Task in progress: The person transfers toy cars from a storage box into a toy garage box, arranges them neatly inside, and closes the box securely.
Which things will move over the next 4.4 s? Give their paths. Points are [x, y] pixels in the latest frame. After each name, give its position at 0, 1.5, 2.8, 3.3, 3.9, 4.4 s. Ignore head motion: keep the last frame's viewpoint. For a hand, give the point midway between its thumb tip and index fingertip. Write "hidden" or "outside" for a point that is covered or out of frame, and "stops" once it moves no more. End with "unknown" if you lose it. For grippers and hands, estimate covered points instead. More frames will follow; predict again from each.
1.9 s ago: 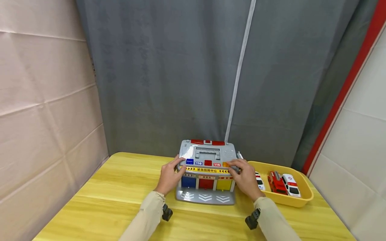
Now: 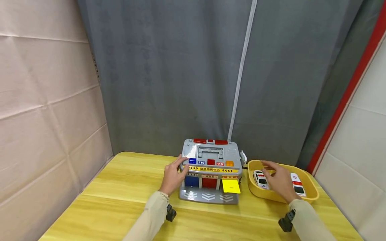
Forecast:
white toy ambulance: [297, 185] [292, 179] [294, 174] [294, 173] [277, 178] [261, 185]
right hand: [264, 167] [298, 183] [299, 177] [299, 177] [282, 182] [265, 188]

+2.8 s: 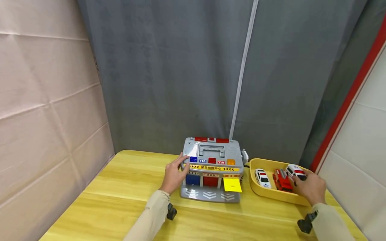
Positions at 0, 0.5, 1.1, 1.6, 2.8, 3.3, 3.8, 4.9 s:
white toy ambulance: [296, 173] [296, 172] [279, 177] [263, 184] [237, 198] [235, 196] [233, 196] [228, 194]
right hand: [302, 176] [302, 176] [284, 181] [267, 187] [239, 197] [234, 197] [233, 202] [229, 202]

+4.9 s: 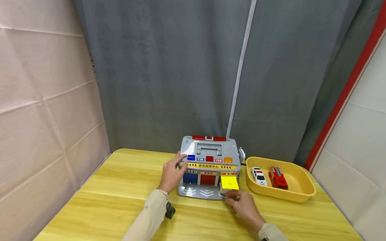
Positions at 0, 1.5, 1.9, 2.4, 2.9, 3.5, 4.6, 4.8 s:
right hand: [227, 200] [232, 196] [237, 182] [233, 176] [231, 176] [237, 171] [231, 172] [230, 172]

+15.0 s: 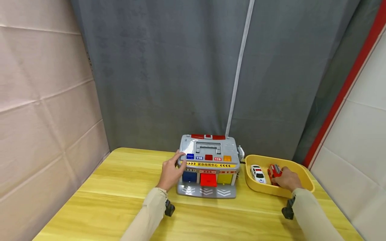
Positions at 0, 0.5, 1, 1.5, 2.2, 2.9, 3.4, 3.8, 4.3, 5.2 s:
red toy fire truck: hidden [275, 174] [276, 173] [278, 171] [274, 169] [272, 168] [268, 174] [265, 178] [262, 183] [256, 192]

